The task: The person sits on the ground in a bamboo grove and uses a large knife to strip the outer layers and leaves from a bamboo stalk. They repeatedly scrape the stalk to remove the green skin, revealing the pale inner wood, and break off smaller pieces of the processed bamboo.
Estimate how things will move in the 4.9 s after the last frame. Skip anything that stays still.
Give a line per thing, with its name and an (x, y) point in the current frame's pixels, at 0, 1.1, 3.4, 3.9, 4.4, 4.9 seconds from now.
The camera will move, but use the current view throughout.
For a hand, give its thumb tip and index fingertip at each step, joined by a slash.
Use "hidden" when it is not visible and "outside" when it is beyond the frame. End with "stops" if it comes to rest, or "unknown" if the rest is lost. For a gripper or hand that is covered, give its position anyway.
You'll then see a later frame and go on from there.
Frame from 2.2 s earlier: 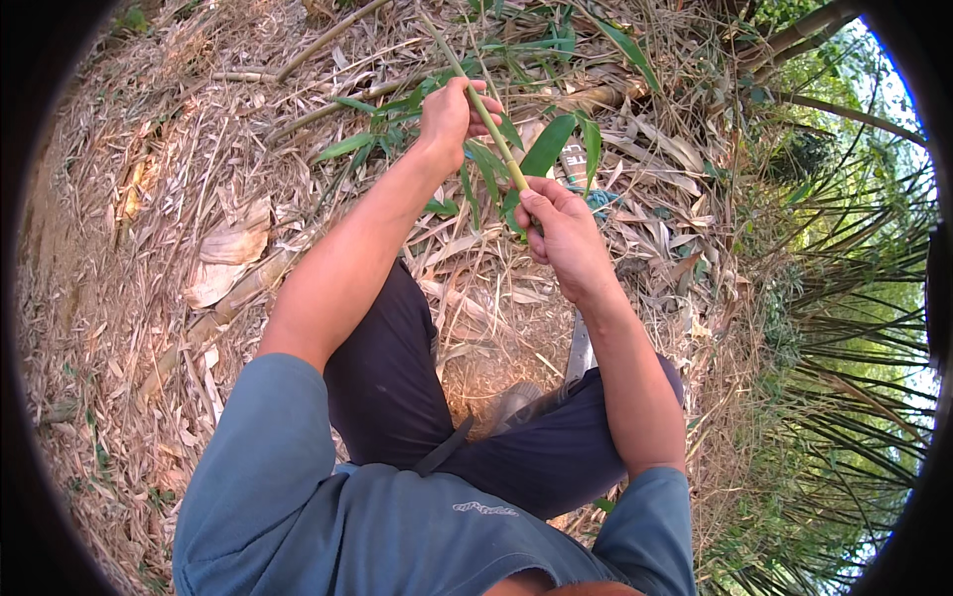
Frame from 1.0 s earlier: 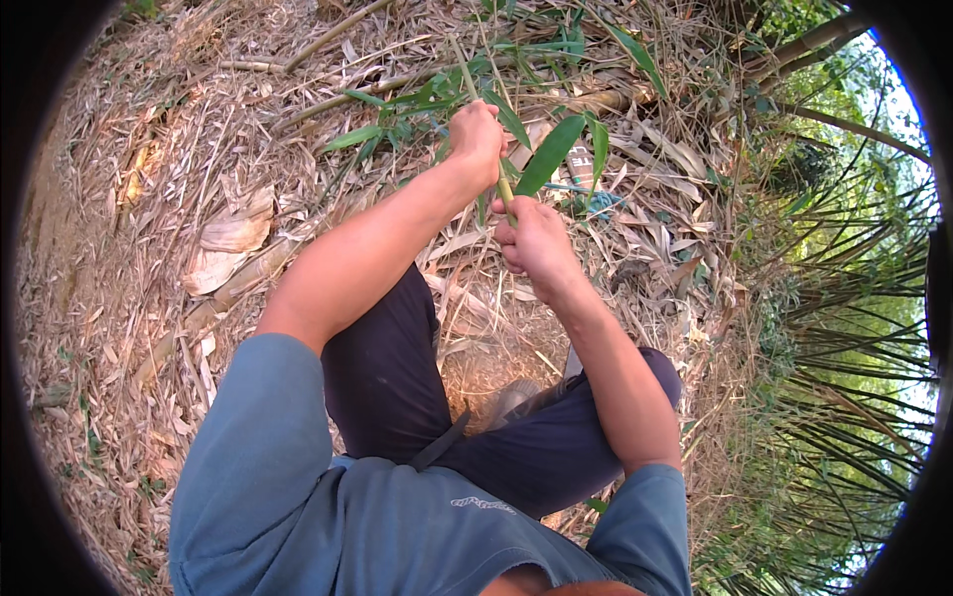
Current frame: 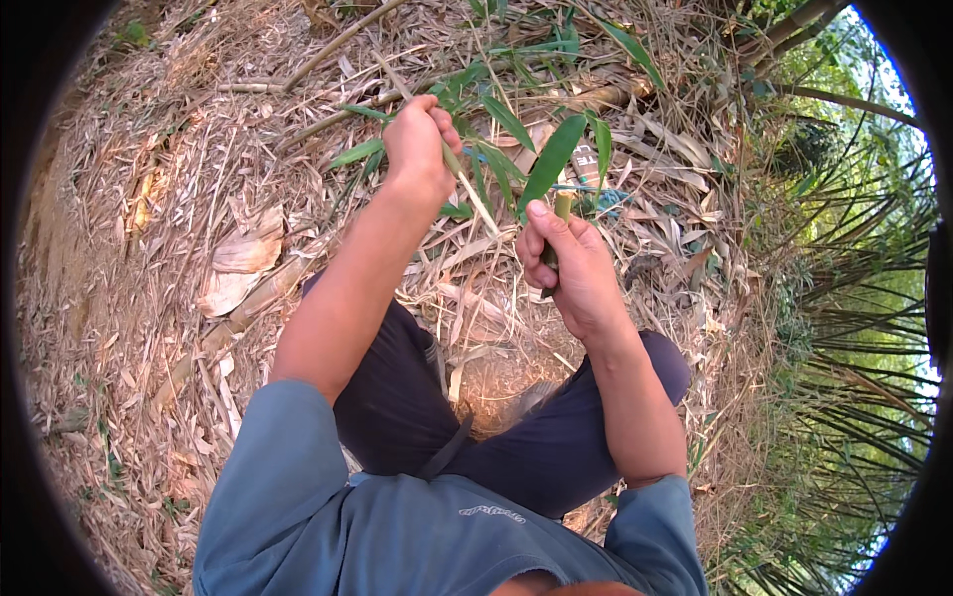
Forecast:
thin bamboo stick: (438, 143) (632, 258) (799, 495) (742, 216) (486, 148) (600, 145)
short green bamboo tube: (557, 235) (613, 377) (513, 105) (438, 40) (582, 165) hidden
left hand: (426, 95)/(433, 103) (583, 214)/(611, 231) (540, 127)/(533, 142) (468, 65)/(471, 75) (572, 188)/(583, 177) (577, 165)/(581, 147)
right hand: (536, 203)/(527, 243) (622, 172)/(594, 169) (868, 362)/(853, 371) (749, 209)/(736, 216) (623, 179)/(625, 166) (621, 196)/(628, 210)

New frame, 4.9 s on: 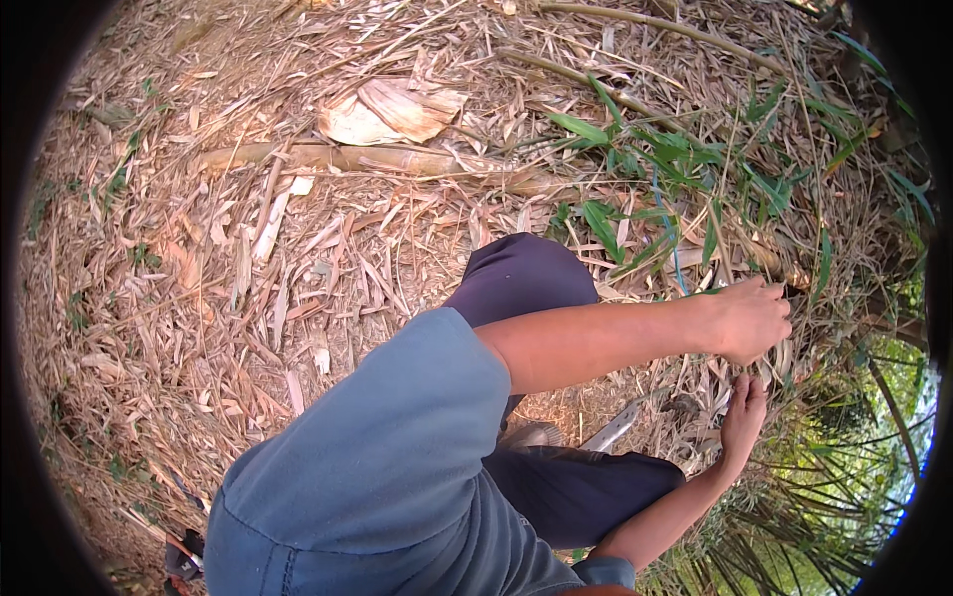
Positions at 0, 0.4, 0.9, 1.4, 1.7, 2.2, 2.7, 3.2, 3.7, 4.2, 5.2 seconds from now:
thin bamboo stick: (767, 335) (703, 332) (816, 299) (771, 236) (718, 202) (686, 223) (638, 283) (585, 256) (650, 251) (637, 284) (606, 356)
short green bamboo tube: hidden hidden hidden (705, 300) (696, 275) (672, 297) (626, 352) (595, 315) (679, 325) hidden hidden
long pale bamboo strip: (402, 39) (402, 39) (402, 39) (402, 39) (402, 39) (402, 39) (412, 33) (386, 26) outside (649, 9) (665, 184)
left hand: (750, 342)/(761, 331) (756, 338)/(746, 328) (811, 355)/(789, 269) (725, 291)/(706, 254) (492, 127)/(510, 140) (352, 97)/(353, 104) (366, 85)/(367, 89) (330, 51)/(329, 46) (291, 101)/(285, 97) (311, 58)/(325, 33) (606, 116)/(613, 111)
right hand: (742, 373)/(734, 383) (717, 368)/(713, 378) (749, 323)/(735, 294) (691, 275)/(689, 293) (669, 263)/(677, 288) (647, 294)/(666, 309) (602, 358)/(623, 369) (572, 318)/(597, 324) (659, 321)/(675, 339) (602, 410)/(603, 408) (734, 335)/(746, 337)

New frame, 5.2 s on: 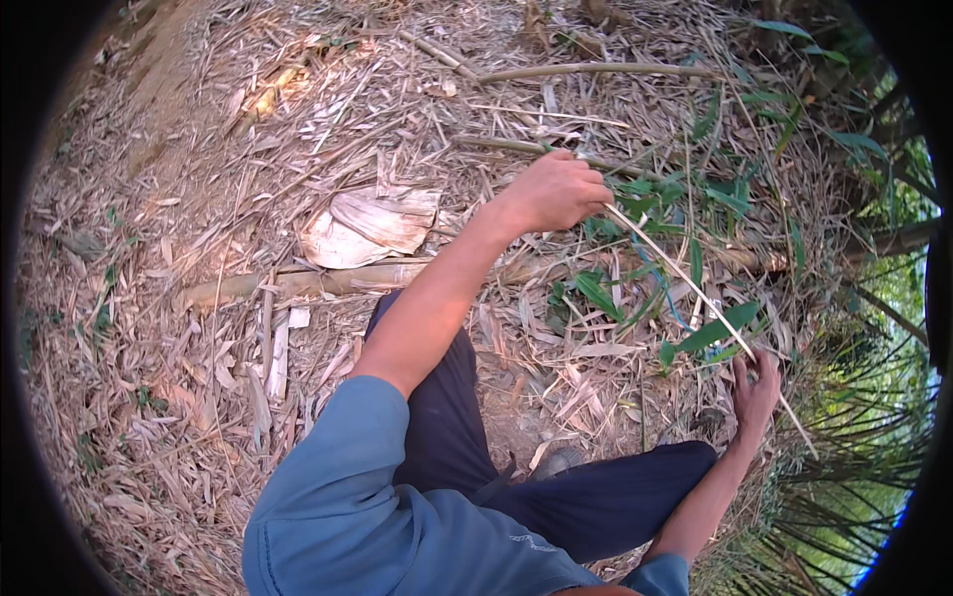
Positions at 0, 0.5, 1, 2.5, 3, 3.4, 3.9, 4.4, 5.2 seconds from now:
long pale bamboo strip: (655, 250) (649, 265) (647, 254) (664, 279) (611, 233) (668, 241) (675, 261) (619, 267) (620, 257)
left hand: (598, 211)/(602, 203) (574, 220)/(541, 205) (577, 221)/(540, 206) (587, 255)/(572, 249) (493, 181)/(463, 170) (547, 194)/(508, 184) (532, 199)/(491, 190) (535, 214)/(506, 207) (549, 215)/(523, 205)
right hand: (742, 356)/(752, 353) (727, 333)/(734, 350) (718, 323)/(726, 343) (713, 330)/(725, 352) (736, 336)/(742, 350) (739, 332)/(746, 355) (727, 328)/(737, 352) (702, 321)/(717, 346) (706, 326)/(723, 352)

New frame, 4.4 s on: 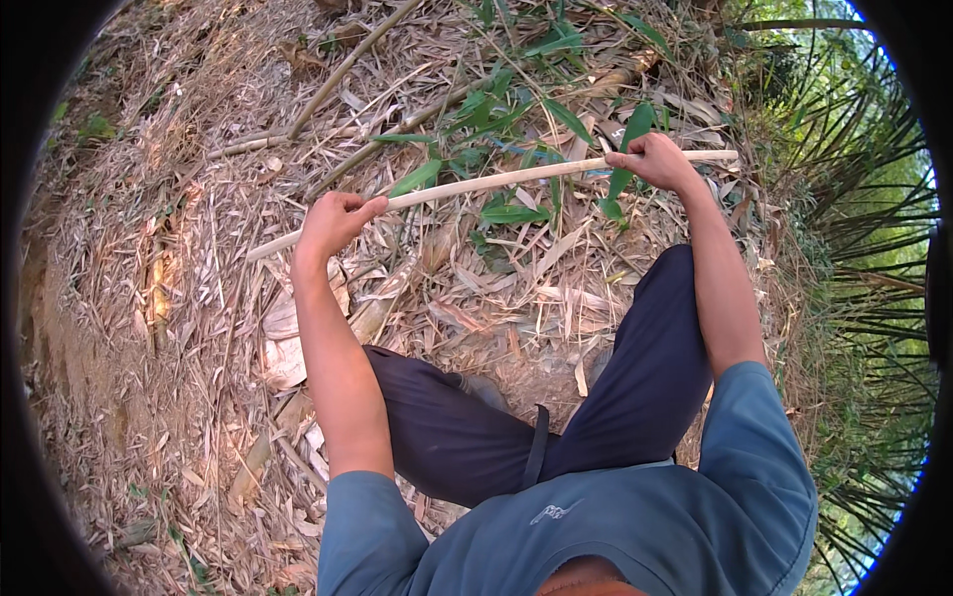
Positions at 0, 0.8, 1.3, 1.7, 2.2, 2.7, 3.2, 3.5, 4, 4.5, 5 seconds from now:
long pale bamboo strip: (499, 180) (490, 173) (493, 179) (479, 144) (432, 153) (424, 167) (427, 172) (412, 157) (356, 177) (298, 224) (273, 260)
left hand: (387, 207)/(365, 221) (395, 197)/(374, 208) (403, 202)/(388, 211) (236, 200)/(230, 225) (207, 208)/(217, 188) (208, 217)/(226, 204) (215, 227)/(232, 208) (298, 169)/(316, 157) (254, 204)/(273, 195) (353, 343)/(323, 348) (360, 345)/(329, 344)
right hand: (609, 160)/(644, 168) (616, 161)/(652, 169) (626, 163)/(659, 174) (643, 146)/(673, 157) (634, 152)/(664, 176) (630, 160)/(662, 176) (631, 157)/(665, 173) (585, 158)/(622, 175) (583, 167)/(585, 166) (411, 216)/(413, 214) (338, 249)/(339, 241)

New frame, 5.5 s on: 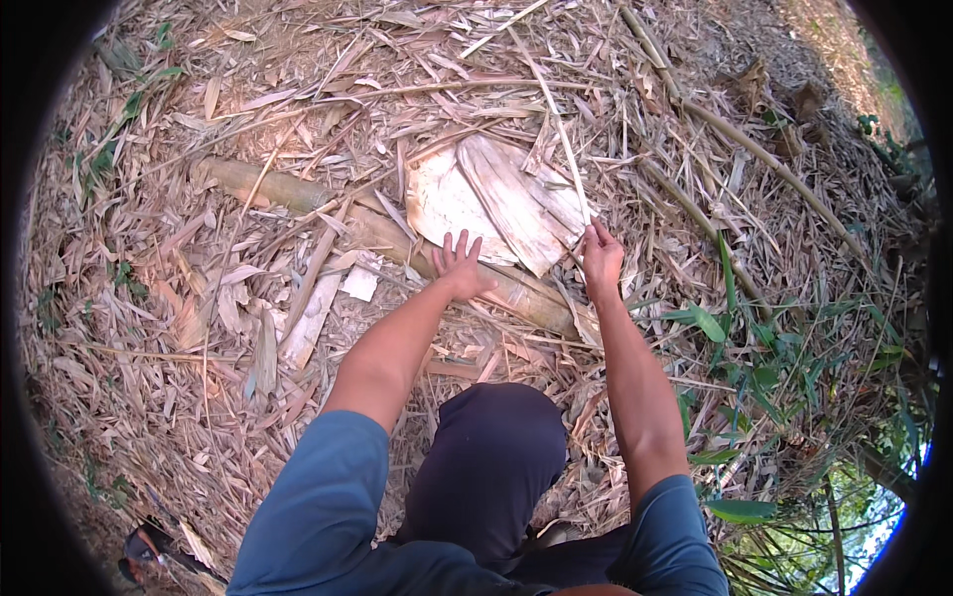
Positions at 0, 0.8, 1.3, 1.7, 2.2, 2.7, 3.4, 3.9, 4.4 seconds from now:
long pale bamboo strip: (560, 127) (568, 129) (623, 198) (500, 239) (467, 232) (435, 240) (460, 310) (482, 311) (481, 301)
shorter pale bamboo strip: (503, 27) (503, 27) (503, 27) (503, 27) (503, 27) (503, 27) (379, 208) (435, 194) (422, 134)
right hand: (589, 228)/(591, 220) (650, 337)/(641, 322) (681, 422)/(679, 407) (622, 397)/(620, 383) (564, 352)/(563, 348) (566, 385)/(575, 388) (614, 427)/(624, 436) (612, 424)/(623, 434) (606, 420)/(618, 427)

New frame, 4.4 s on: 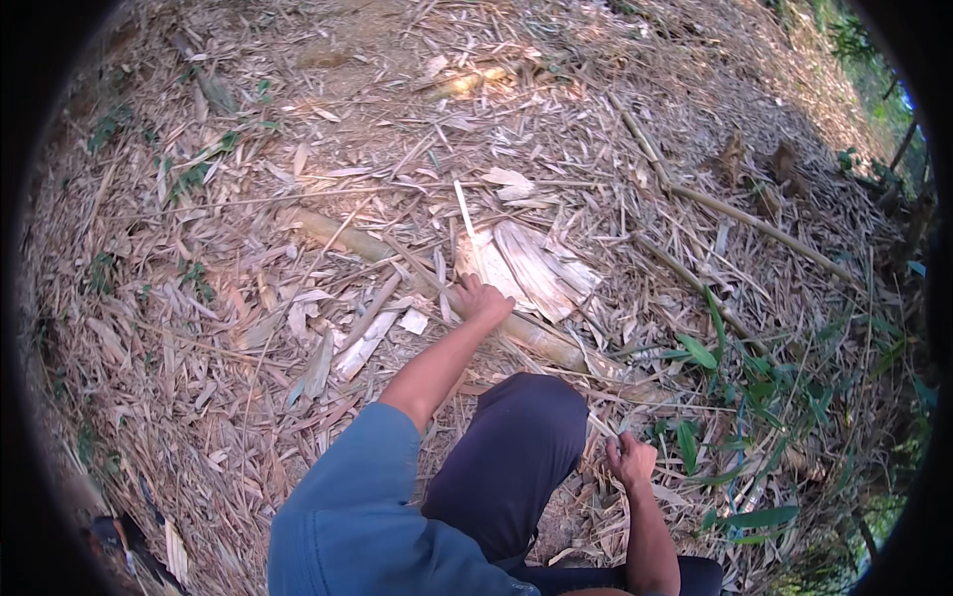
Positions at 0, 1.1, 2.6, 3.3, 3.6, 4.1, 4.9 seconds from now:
thin bamboo stick: hidden hidden hidden hidden (712, 583) (667, 583) (775, 589)
long pale bamboo strip: (503, 340) (717, 287) (742, 481) (732, 461) (801, 566) hidden (791, 587)
shorter pale bamboo strip: (465, 212) (508, 145) (769, 351) stops
left hand: (506, 301)/(482, 288) (532, 225)/(532, 239) (763, 386)/(762, 394) (760, 368)/(756, 375) (712, 426)/(708, 425) (656, 540)/(657, 538) (717, 473)/(717, 470)
right hand: (610, 440)/(622, 448) (708, 416)/(717, 419) (707, 533)/(700, 518) (701, 520)/(693, 514) (810, 568)/(807, 549) unknown

